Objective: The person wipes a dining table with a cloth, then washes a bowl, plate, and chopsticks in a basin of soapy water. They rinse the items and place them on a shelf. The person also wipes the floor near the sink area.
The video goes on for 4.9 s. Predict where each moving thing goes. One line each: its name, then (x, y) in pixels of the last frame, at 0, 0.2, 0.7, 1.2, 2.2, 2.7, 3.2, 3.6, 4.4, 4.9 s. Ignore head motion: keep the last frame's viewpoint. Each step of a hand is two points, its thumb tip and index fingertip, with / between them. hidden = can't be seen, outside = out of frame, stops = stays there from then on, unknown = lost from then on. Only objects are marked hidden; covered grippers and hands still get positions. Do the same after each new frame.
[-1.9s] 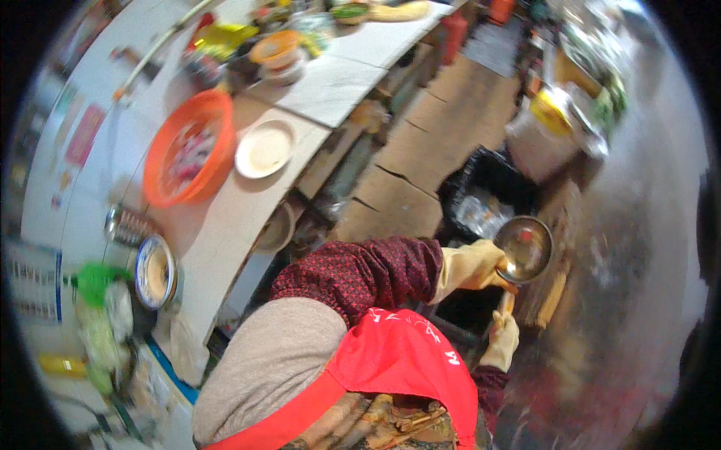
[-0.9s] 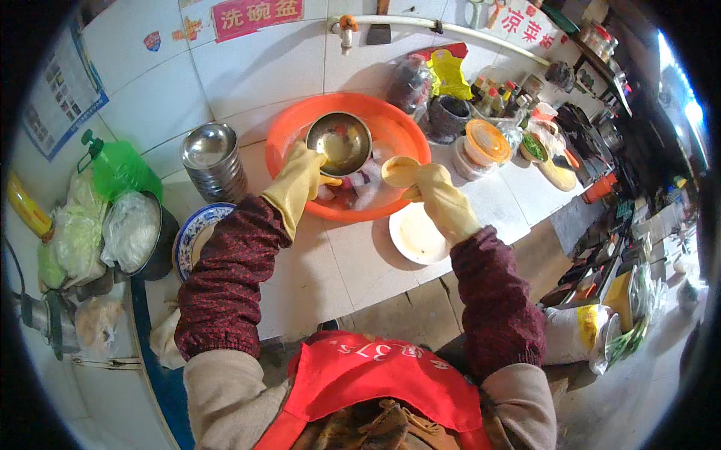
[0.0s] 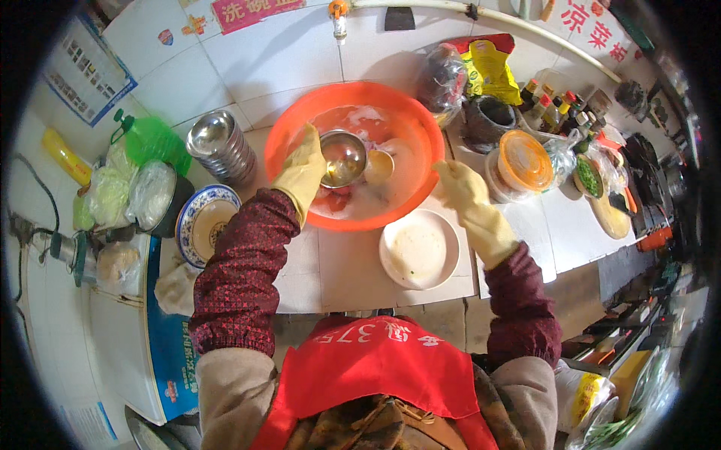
small steel bowl: (340, 159) (345, 136) (351, 113) stops
white plate: (419, 250) (419, 250) (418, 253) (469, 193) (324, 164) (329, 161) (344, 174) (354, 179) (345, 128) (345, 153)
pink and black dishcloth: (340, 197) (340, 197) (340, 197) (340, 197) (366, 177) (334, 157) (372, 165) (337, 147) (364, 158) (370, 134)
left hand: (319, 163)/(307, 132) (326, 138)/(310, 126) (314, 147)/(340, 166) (338, 138)/(364, 159) (306, 140)/(313, 148) (303, 146)/(307, 150) (338, 150)/(340, 138) (334, 149)/(337, 142) (326, 141)/(321, 139) (322, 127)/(322, 121)
right hand: (440, 163)/(439, 179) (450, 217)/(461, 220) (455, 241)/(447, 242) (517, 200)/(509, 196) (370, 158)/(362, 155) (347, 188)/(340, 188) (376, 142)/(364, 147) (349, 161)/(340, 151) (365, 143)/(367, 139) (362, 128)/(359, 125)

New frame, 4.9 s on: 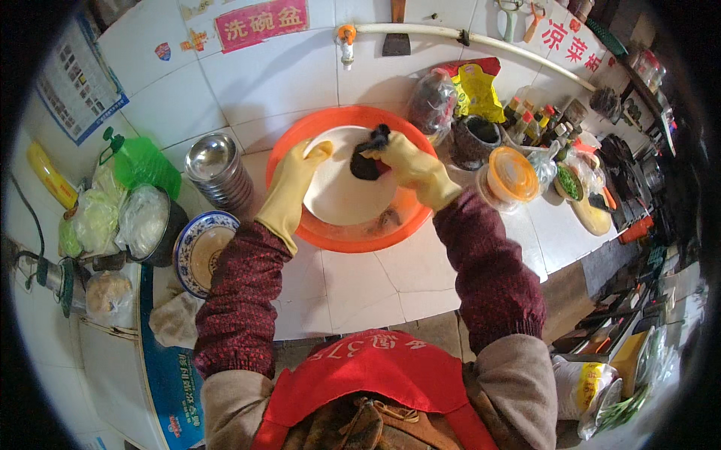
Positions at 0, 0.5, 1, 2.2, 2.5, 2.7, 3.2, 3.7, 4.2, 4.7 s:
small steel bowl: (366, 140) (366, 140) (366, 140) (366, 140) (366, 140) (366, 140) (348, 147) (351, 142) (340, 139) (335, 183)
small steel bowl: hidden hidden hidden (343, 154) (343, 154) (343, 154) (346, 170) (344, 167) (341, 165) (350, 159)
white plate: (347, 177) (339, 184) (339, 158) (383, 179) (432, 153) (512, 197) (521, 247) (524, 235) stops
pink and black dishcloth: (370, 157) (370, 176) (356, 190) (364, 214) (364, 214) (364, 214) (364, 214) (364, 214) (354, 209) (375, 182)
left hand: (324, 152)/(322, 145) (320, 161)/(316, 151) (309, 159)/(296, 155) (335, 218)/(335, 209) (336, 217)/(332, 217) (348, 197)/(334, 217) (326, 137)/(304, 149) (330, 140)/(326, 142) (308, 125)/(294, 125) (315, 175)/(312, 183)
right hand: (361, 152)/(358, 149) (352, 175)/(348, 167) (352, 189)/(349, 178) (362, 162)/(371, 173) (445, 149)/(450, 157) (536, 228)/(531, 218) (531, 262)/(520, 264) (517, 249)/(507, 250) (365, 213)/(370, 209) (382, 166)/(372, 152)

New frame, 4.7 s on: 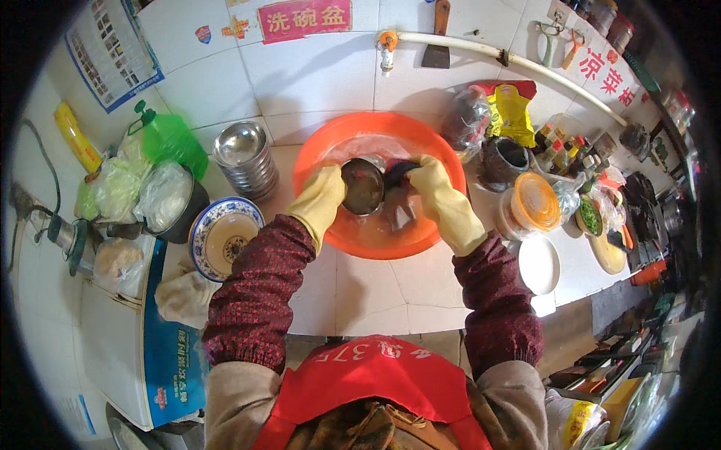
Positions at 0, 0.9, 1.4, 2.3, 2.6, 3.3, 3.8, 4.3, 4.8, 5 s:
small steel bowl: (360, 187) (351, 186) (357, 182) (362, 190) (359, 188) (357, 183) (364, 187) (356, 170) (360, 182) (377, 187)
small steel bowl: (377, 165) (396, 153) stops
pink and black dishcloth: (400, 191) (368, 177) (377, 176) (376, 194) (367, 192) (371, 194) (374, 195) (387, 208) (363, 174) (371, 153)
left hand: (342, 176)/(337, 183) (357, 186)/(346, 185) (353, 172)/(364, 173) (359, 177)/(354, 177) (359, 177)/(360, 180) (362, 173)/(342, 173) (348, 163)/(365, 173) (345, 169)/(347, 160) (365, 179)/(368, 166) (375, 190)/(381, 176)
right hand: (409, 176)/(401, 161) (353, 219)/(351, 206) (360, 214)/(352, 198) (352, 202)/(352, 198) (351, 213)/(345, 202) (347, 216)/(344, 202) (363, 207)/(358, 188) (388, 184)/(387, 189) (351, 170)/(349, 166) (372, 166)/(366, 157)

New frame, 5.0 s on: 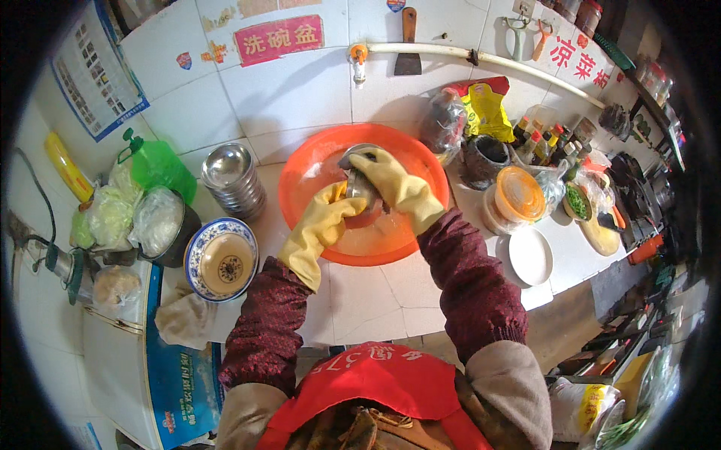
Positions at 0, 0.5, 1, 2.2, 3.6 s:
small steel bowl: (359, 196) (371, 199) (362, 192) (361, 185) (231, 161)
pink and black dishcloth: (351, 164) (392, 211) hidden (390, 196) (386, 231)
left hand: (359, 200)/(363, 186) (357, 205)/(359, 188) (388, 214)/(383, 215) (348, 200)/(349, 197) (346, 146)/(348, 163)
right hand: (354, 177)/(348, 169) (381, 192)/(379, 174) (375, 198)/(368, 189) (398, 191)/(394, 189) (385, 226)/(381, 220)

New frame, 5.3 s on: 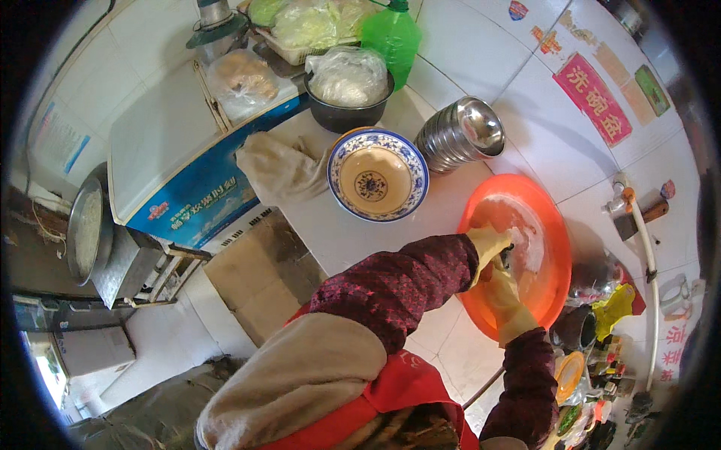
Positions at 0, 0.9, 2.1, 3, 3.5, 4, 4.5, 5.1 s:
small steel bowl: (504, 254) hidden (520, 259) (527, 249) (528, 270) (523, 252) (533, 247) (549, 244)
pink and black dishcloth: (506, 259) hidden hidden (533, 271) (519, 288) (503, 275) (494, 287) (498, 296)
left hand: (517, 239)/(509, 250) (496, 270)/(510, 248) (517, 266)/(524, 244) (525, 249)/(530, 244) (519, 264)/(528, 259) (504, 269)/(501, 276) (519, 241)/(524, 243) (514, 254)/(523, 249)
right hand: (491, 254)/(484, 240) (498, 260)/(487, 244) (509, 280)/(513, 267) (538, 268)/(535, 263) (538, 256)/(543, 242) (509, 275)/(529, 262) (519, 275)/(509, 278) (509, 287)/(513, 280)

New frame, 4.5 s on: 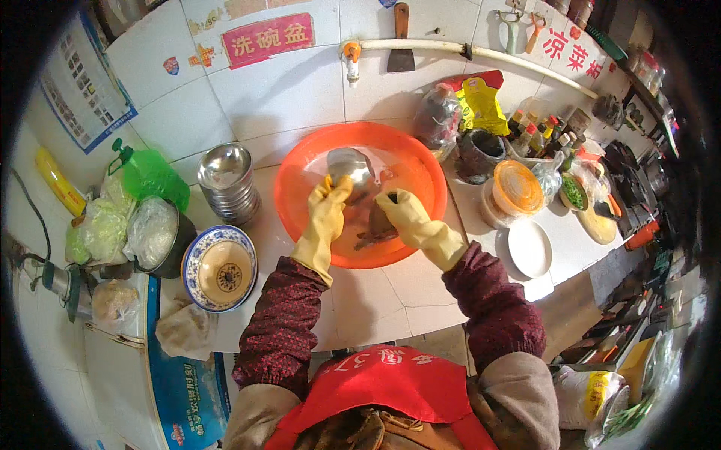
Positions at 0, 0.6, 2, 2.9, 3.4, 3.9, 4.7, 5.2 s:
small steel bowl: (349, 173) (347, 160) (352, 175) (284, 141) (226, 153) (206, 160) stops
pink and black dishcloth: (380, 222) (387, 223) (382, 226) (382, 226) (382, 226) (382, 226) (386, 230) (400, 213)
left hand: (344, 180)/(349, 176) (344, 195)/(348, 183) (327, 196)/(319, 211) (193, 142)/(188, 149) (194, 166)/(214, 173) (188, 171)/(206, 176) (350, 185)/(337, 199) (343, 215)/(341, 209)
right hand: (378, 194)/(379, 203) (379, 212)/(379, 202) (375, 174)/(379, 165) (321, 146)/(316, 155) (250, 156)/(256, 166) (230, 144)/(244, 159) (381, 221)/(377, 226) (406, 217)/(402, 215)

